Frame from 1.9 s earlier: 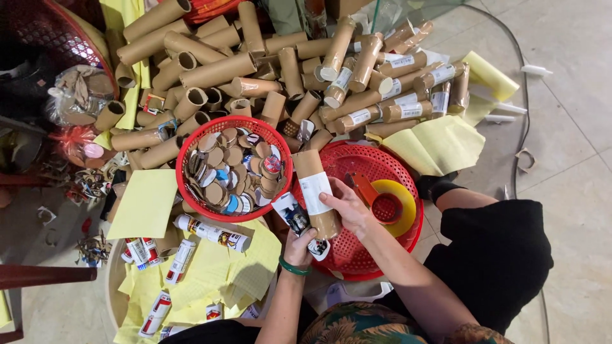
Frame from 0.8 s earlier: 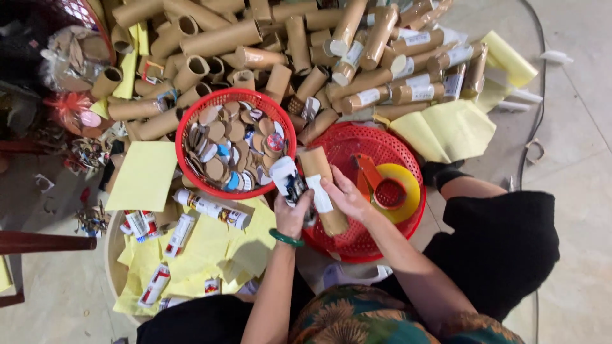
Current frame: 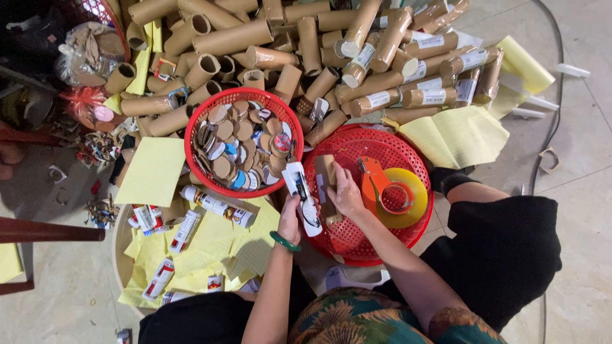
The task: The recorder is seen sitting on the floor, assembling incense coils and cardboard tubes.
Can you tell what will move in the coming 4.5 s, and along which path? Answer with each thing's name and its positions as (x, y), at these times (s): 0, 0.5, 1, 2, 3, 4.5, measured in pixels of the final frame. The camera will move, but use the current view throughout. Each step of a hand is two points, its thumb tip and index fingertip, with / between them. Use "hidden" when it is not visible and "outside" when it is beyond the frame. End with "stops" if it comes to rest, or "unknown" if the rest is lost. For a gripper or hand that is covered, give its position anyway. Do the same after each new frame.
rolled black-and-white printed sticker: (302, 199) (305, 193) (305, 190) (291, 185) (240, 208) (308, 194)
yellow grid paper sheet: hidden hidden hidden hidden (300, 216) (337, 157)
yellow grid paper sheet: hidden hidden hidden hidden (234, 270) (256, 175)
left hand: (295, 195)/(305, 191) (308, 191)/(303, 187) (300, 185)/(307, 175) (306, 187)/(301, 175) (238, 205)/(243, 200) (306, 189)/(306, 185)
right hand: (327, 188)/(336, 162) (317, 190)/(314, 178) (312, 203)/(315, 175) (304, 212)/(303, 176) (323, 198)/(327, 197) (378, 174)/(380, 182)

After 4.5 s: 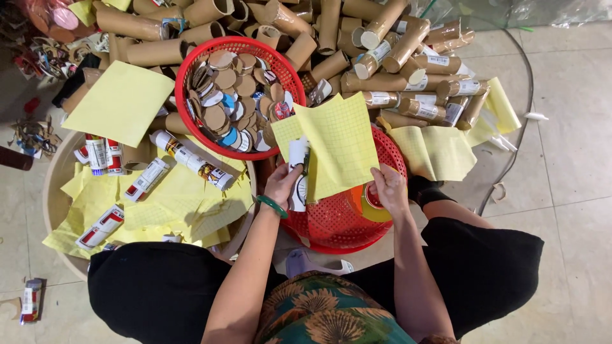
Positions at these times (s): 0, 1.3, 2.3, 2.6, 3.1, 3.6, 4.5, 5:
rolled black-and-white printed sticker: (298, 174) (257, 153) (320, 163) (332, 167) (342, 145) (349, 147) (334, 132) (340, 131)
yellow grid paper sheet: (337, 143) (280, 87) (306, 148) (325, 147) (312, 144) (323, 148) (320, 156) (331, 165)
yellow grid paper sheet: (286, 136) (249, 203) stops
left hand: (298, 168)/(297, 165) (245, 153)/(259, 144) (320, 174)/(304, 155) (326, 181)/(322, 162) (327, 177)/(318, 161) (320, 167)/(317, 163) (326, 169)/(325, 160) (281, 140)/(283, 130)
right hand: (373, 169)/(372, 177) (301, 192)/(301, 192) (330, 184)/(339, 160) (335, 175)/(352, 153) (330, 171)/(335, 156) (334, 169)/(328, 161) (332, 167)/(328, 154) (342, 167)/(337, 158)

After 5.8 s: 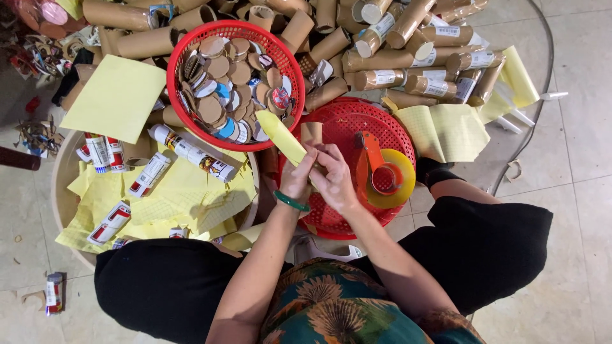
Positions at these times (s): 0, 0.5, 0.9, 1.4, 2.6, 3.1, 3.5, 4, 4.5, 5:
cardboard tube with white label: (312, 139) (312, 139) (312, 139) (320, 166) (320, 160) (330, 159) (339, 176) (340, 171) (350, 161) (333, 157)
yellow grid paper sheet: (285, 141) (296, 165) (288, 154) (260, 143) (253, 103) (332, 145) (341, 172) (343, 168) (357, 158) (333, 151)
left hand: (310, 150)/(313, 142) (277, 133)/(290, 139) (265, 131)/(283, 125) (275, 131)/(258, 124) (285, 110)/(266, 98) (349, 159)/(336, 138) (360, 181)/(341, 147) (351, 181)/(338, 149) (353, 184)/(345, 141) (325, 155)/(334, 138)
right hand: (312, 168)/(311, 146) (323, 174)/(312, 157) (309, 189)/(305, 166) (307, 156)/(307, 136) (323, 178)/(313, 136) (338, 172)/(345, 144) (352, 166)/(349, 150) (359, 148)/(354, 149) (359, 152)/(359, 142) (339, 150)/(343, 142)

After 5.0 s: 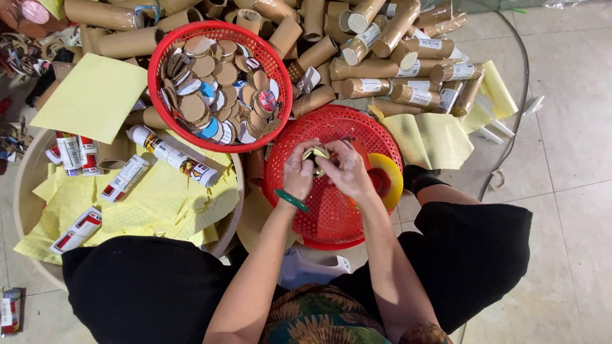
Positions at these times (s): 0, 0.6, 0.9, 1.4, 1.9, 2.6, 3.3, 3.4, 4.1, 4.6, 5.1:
cardboard tube with white label: (317, 162) (320, 152) (306, 161) (293, 157) (303, 155) (315, 152) stops
yellow grid paper sheet: (317, 157) (335, 152) (322, 157) (305, 156) (307, 153) (315, 150) (316, 159) (316, 159) (316, 159) (316, 159) hidden
orange tape dispenser with yellowish tape: (380, 179) (380, 179) (380, 179) (380, 179) (380, 179) (372, 171) (364, 166) (366, 168) (360, 161) (365, 159) (371, 165)
round cardboard disc: hidden hidden hidden hidden hidden hidden hidden hidden hidden (286, 123) (310, 151)
left hand: (310, 162)/(318, 145) (299, 142)/(300, 128) (277, 140)/(283, 132) (281, 145)/(286, 135) (294, 148)/(300, 143) (297, 147)/(301, 142) (292, 145)/(295, 141) (288, 140)/(290, 136) (271, 112)/(276, 106) (276, 115)/(283, 111) (304, 144)/(300, 137)
right hand: (323, 156)/(327, 148) (343, 145)/(341, 145) (331, 149)/(330, 149) (313, 150)/(319, 147) (314, 143)/(314, 141) (337, 194)/(365, 155) (361, 180)/(383, 148) (363, 180)/(383, 149) (356, 177)/(372, 148) (361, 175)/(378, 145) (368, 180)/(383, 150)

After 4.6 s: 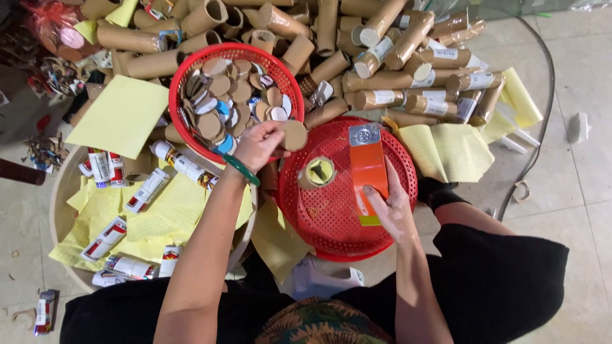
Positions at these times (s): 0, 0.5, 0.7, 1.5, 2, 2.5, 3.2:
orange tape dispenser with yellowish tape: (369, 174) (375, 180) (375, 180) (387, 210) (384, 212) (383, 207) (360, 197)
round cardboard disc: (293, 136) (317, 163) (317, 164) hidden hidden (313, 155) (313, 155)
left hand: (283, 129)/(289, 125) (310, 157)/(306, 150) (312, 158)/(309, 152) (345, 150)/(356, 160) (354, 154)/(356, 165) (329, 132)/(330, 137) (294, 139)/(290, 148)
right hand: (367, 188)/(384, 158) (374, 193)/(390, 162) (373, 194)/(389, 163) (402, 258)/(400, 192) (401, 257)/(400, 193) (407, 231)/(400, 187) (370, 206)/(368, 179)

